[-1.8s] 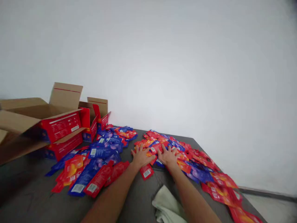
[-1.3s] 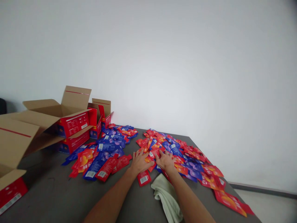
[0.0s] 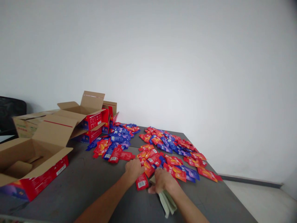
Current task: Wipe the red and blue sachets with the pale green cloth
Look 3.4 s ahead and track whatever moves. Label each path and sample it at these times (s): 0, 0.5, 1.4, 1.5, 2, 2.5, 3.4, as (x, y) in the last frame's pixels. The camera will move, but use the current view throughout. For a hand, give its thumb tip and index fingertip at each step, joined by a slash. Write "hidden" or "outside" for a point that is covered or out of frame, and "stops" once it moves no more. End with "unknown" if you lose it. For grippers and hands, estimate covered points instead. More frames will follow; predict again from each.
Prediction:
pale green cloth: (165, 198) (158, 178) (149, 151) (149, 151) (145, 157) stops
red sachet: (142, 181) (143, 172) (146, 155) (146, 155) (141, 156) (140, 153) (142, 155)

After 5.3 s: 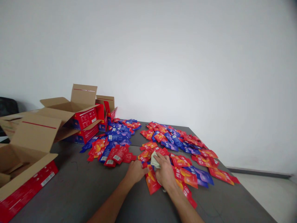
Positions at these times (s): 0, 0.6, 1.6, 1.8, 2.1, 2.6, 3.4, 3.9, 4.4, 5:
pale green cloth: (155, 160) (151, 162) (145, 167) (153, 159) (142, 171) (149, 163) (142, 170) (156, 159) stops
red sachet: (151, 180) (144, 166) (146, 158) (145, 165) (143, 155) (142, 157) (144, 156) (129, 148) (118, 153) (118, 153)
left hand: (149, 168)/(143, 170) (148, 157)/(150, 154) (140, 149)/(149, 150) (146, 154)/(150, 151) (143, 156)/(143, 148) (144, 156)/(144, 150) (143, 154)/(147, 154) (134, 150)/(133, 144) (151, 171)/(155, 166) (145, 162)/(147, 160)
right hand: (160, 167)/(152, 156) (156, 168)/(147, 157) (153, 172)/(141, 161) (158, 166)/(150, 154) (151, 175)/(138, 167) (153, 169)/(146, 157) (151, 174)/(138, 166) (162, 168)/(153, 154) stops

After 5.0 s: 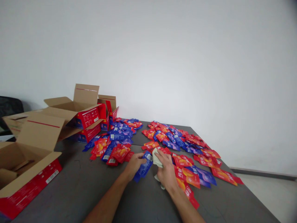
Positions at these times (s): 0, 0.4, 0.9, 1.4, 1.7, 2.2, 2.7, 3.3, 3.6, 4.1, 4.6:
pale green cloth: (157, 159) (151, 163) (155, 159) (152, 164) (150, 163) (156, 158) (146, 168) (158, 159) (157, 159) (153, 160) (155, 159)
blue sachet: (144, 166) (147, 164) (147, 167) (143, 159) (144, 161) (147, 164) (144, 157) (118, 154) stops
red sachet: (146, 156) (146, 156) (146, 156) (146, 156) (146, 156) (146, 156) (146, 156) (146, 156) (149, 154) (145, 162) (149, 164)
left hand: (147, 161)/(149, 160) (147, 153)/(152, 151) (149, 157)/(152, 151) (144, 155)/(143, 147) (145, 151)/(151, 150) (148, 154)/(152, 151) (145, 153)/(147, 146) (134, 151)/(135, 145) (151, 164)/(152, 153) (145, 164)/(148, 151) (148, 172)/(155, 149)
right hand: (162, 167)/(154, 153) (156, 170)/(146, 159) (160, 166)/(151, 154) (157, 168)/(149, 157) (155, 171)/(146, 159) (161, 166)/(153, 153) (154, 174)/(142, 163) (164, 169)/(155, 155) (164, 168)/(154, 155) (159, 169)/(150, 157) (161, 166)/(153, 153)

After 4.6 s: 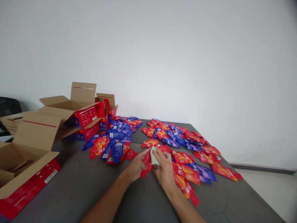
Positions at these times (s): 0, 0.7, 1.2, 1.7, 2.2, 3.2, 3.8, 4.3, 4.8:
pale green cloth: (155, 157) (156, 158) (147, 163) (146, 164) (153, 160) (161, 156) (159, 156) (158, 157) (157, 155)
red sachet: (147, 162) (144, 158) (144, 158) (146, 156) (141, 148) (129, 158) stops
red sachet: hidden hidden hidden hidden (157, 150) (153, 155) (153, 156) (149, 157) (152, 163)
left hand: (147, 170)/(154, 147) (144, 151)/(142, 145) (144, 148)/(152, 150) (146, 149)/(152, 149) (143, 153)/(144, 144) (156, 164)/(155, 168) (154, 166)/(153, 157) (149, 163)/(151, 156) (149, 172)/(156, 150)
right hand: (160, 163)/(152, 151) (160, 165)/(153, 151) (155, 170)/(144, 158) (154, 169)/(142, 160) (161, 169)/(149, 156) (165, 164)/(158, 151) (165, 164)/(157, 151) (163, 165)/(154, 152) (163, 162)/(154, 150)

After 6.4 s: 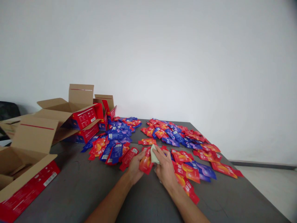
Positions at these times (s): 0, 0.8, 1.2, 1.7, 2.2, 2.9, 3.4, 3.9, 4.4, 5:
pale green cloth: (155, 155) (155, 158) (154, 158) (154, 158) (147, 163) (143, 170) (152, 160) (147, 163) (142, 171) (152, 160)
red sachet: (146, 161) (136, 145) (124, 146) (126, 152) stops
red sachet: hidden (145, 157) (145, 157) (145, 154) (144, 154) (143, 153) (142, 155) (145, 156) (143, 154) (124, 145)
left hand: (147, 151)/(151, 149) (137, 148)/(137, 142) (134, 151)/(135, 148) (150, 164)/(151, 156) unknown
right hand: (160, 163)/(152, 150) (162, 168)/(150, 154) (162, 168)/(152, 154) (161, 166)/(151, 154) (155, 169)/(144, 157) (150, 175)/(137, 168) (158, 167)/(148, 154) (156, 168)/(143, 156) (151, 175)/(136, 166) (160, 169)/(148, 156)

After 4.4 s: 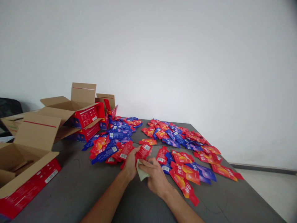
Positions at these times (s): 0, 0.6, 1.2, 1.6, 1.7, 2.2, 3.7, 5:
pale green cloth: (142, 170) (152, 160) (156, 157) (157, 156) (157, 157) (157, 157) (149, 161) (149, 162)
red sachet: (143, 154) (125, 144) (119, 149) stops
red sachet: (148, 142) (148, 142) (148, 142) (149, 142) (149, 145) (145, 154) (145, 151) (148, 153)
left hand: (142, 148)/(148, 148) (129, 146)/(130, 140) (149, 150)/(150, 144) (155, 152)/(154, 144) (156, 154)/(155, 148) (148, 166)/(151, 156) (146, 151)/(147, 145) (147, 150)/(151, 151)
right hand: (151, 175)/(136, 166) (160, 170)/(149, 156) (162, 167)/(153, 152) (162, 166)/(154, 152) (162, 166)/(154, 152) (163, 165)/(154, 151) (157, 169)/(146, 155) (157, 169)/(144, 156)

